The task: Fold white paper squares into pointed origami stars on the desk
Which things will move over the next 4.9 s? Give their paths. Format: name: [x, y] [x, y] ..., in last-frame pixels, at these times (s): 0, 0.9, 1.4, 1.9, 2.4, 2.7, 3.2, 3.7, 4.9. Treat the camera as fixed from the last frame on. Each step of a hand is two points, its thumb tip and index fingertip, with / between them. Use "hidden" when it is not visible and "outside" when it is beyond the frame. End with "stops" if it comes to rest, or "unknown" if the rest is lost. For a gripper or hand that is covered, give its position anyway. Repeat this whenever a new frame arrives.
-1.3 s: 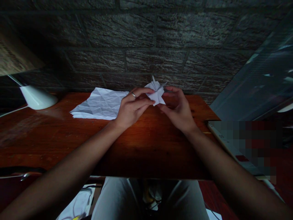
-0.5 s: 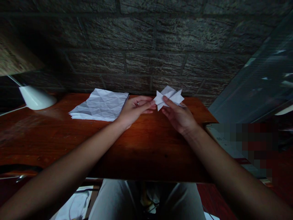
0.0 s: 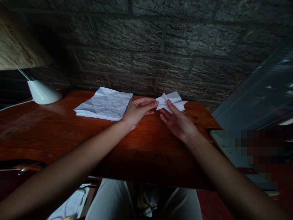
white origami paper star: [170, 102] [160, 116] [160, 117] [160, 119] [160, 119] [160, 119] [161, 120] [161, 119] [160, 117]
left hand: [159, 103]/[156, 101] [161, 105]/[157, 104] [162, 108]/[161, 106] [161, 108]/[160, 107] stops
right hand: [165, 101]/[165, 102] [162, 110]/[162, 105] [160, 110]/[161, 109] [160, 111]/[162, 111] [161, 112]/[161, 111] [162, 112]/[161, 112] [161, 112]/[161, 111] [160, 110]/[160, 110] [160, 109]/[159, 111]

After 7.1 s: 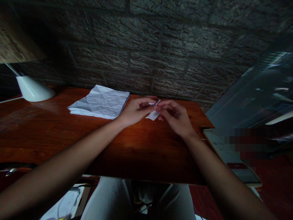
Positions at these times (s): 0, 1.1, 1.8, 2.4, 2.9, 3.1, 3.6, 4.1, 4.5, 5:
white origami paper star: [154, 112] [157, 115] [156, 116] [156, 116] [155, 116] [155, 116] [156, 118] [155, 119] [157, 120] [156, 117]
left hand: [158, 108]/[158, 105] [157, 107]/[157, 103] [156, 106]/[155, 107] [155, 105]/[155, 107] [155, 105]/[158, 104] [155, 105]/[157, 104] [155, 106]/[156, 107] [156, 106]/[156, 109] [154, 109]/[155, 110] [153, 106]/[154, 110]
right hand: [157, 108]/[157, 106] [156, 107]/[159, 106] [155, 108]/[158, 108] [154, 108]/[156, 108] [155, 109]/[155, 106] [154, 109]/[155, 107] [155, 110]/[156, 109] [154, 110]/[156, 110] [156, 111]/[157, 110] [161, 102]/[159, 104]

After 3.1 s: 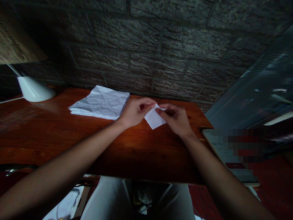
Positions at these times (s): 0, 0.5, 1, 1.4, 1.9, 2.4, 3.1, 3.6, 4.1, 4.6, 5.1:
left hand: [155, 105]/[157, 105] [155, 107]/[156, 108] [156, 107]/[156, 109] [154, 109]/[155, 111] [153, 107]/[154, 110] [154, 105]/[154, 107] [155, 104]/[154, 107] [156, 104]/[156, 105] [156, 107]/[156, 106] stops
right hand: [154, 110]/[155, 108] [155, 111]/[156, 110] [154, 111]/[155, 111] [155, 111]/[157, 111] [160, 103]/[159, 105] [158, 106]/[160, 109] [156, 108]/[157, 109] [156, 109]/[159, 108] stops

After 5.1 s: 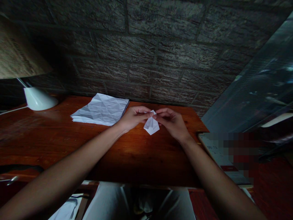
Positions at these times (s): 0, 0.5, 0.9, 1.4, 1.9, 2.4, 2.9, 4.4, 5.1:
left hand: [155, 115]/[153, 114] [155, 115]/[153, 115] [155, 114]/[154, 114] [154, 115]/[153, 114] [153, 111]/[153, 113] [152, 114]/[154, 114] [151, 113]/[153, 115] [152, 108]/[151, 110] [150, 106]/[150, 107]

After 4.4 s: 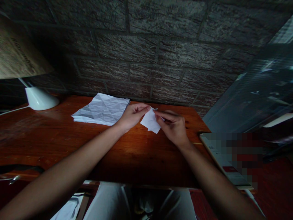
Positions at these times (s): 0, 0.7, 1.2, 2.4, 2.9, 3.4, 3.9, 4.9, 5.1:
white origami paper star: [151, 120] [150, 118] [150, 119] [149, 116] [152, 117] [159, 120] [156, 113] [152, 115] [152, 116]
left hand: [153, 107]/[152, 110] [151, 106]/[151, 107] [152, 107]/[152, 109] [150, 105]/[149, 106] [153, 108]/[152, 106] [155, 117]/[154, 109] [154, 113]/[153, 108] [153, 110]/[150, 106] [153, 111]/[151, 108]
right hand: [156, 116]/[151, 112] [154, 115]/[153, 113] [152, 117]/[154, 114] [151, 117]/[153, 113] [158, 110]/[156, 116] [160, 108]/[164, 103] [158, 112]/[159, 109] [154, 115]/[154, 110] [153, 117]/[153, 112]

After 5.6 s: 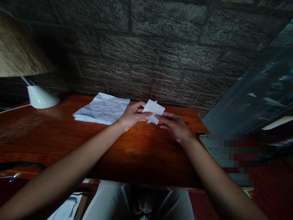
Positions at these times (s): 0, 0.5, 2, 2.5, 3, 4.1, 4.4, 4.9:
white origami paper star: [154, 111] [157, 119] [161, 117] [157, 115] [158, 115] [151, 118] stops
left hand: [155, 114]/[151, 106] [154, 117]/[155, 117] [151, 116]/[158, 116] [157, 116]/[155, 117] [156, 111]/[155, 112] [153, 106]/[152, 108] [154, 106]/[153, 108] [154, 109]/[153, 111]
right hand: [156, 116]/[156, 114] [157, 117]/[160, 114] [166, 114]/[163, 110] [157, 113]/[156, 108] [159, 111]/[155, 112] [157, 115]/[152, 110] stops

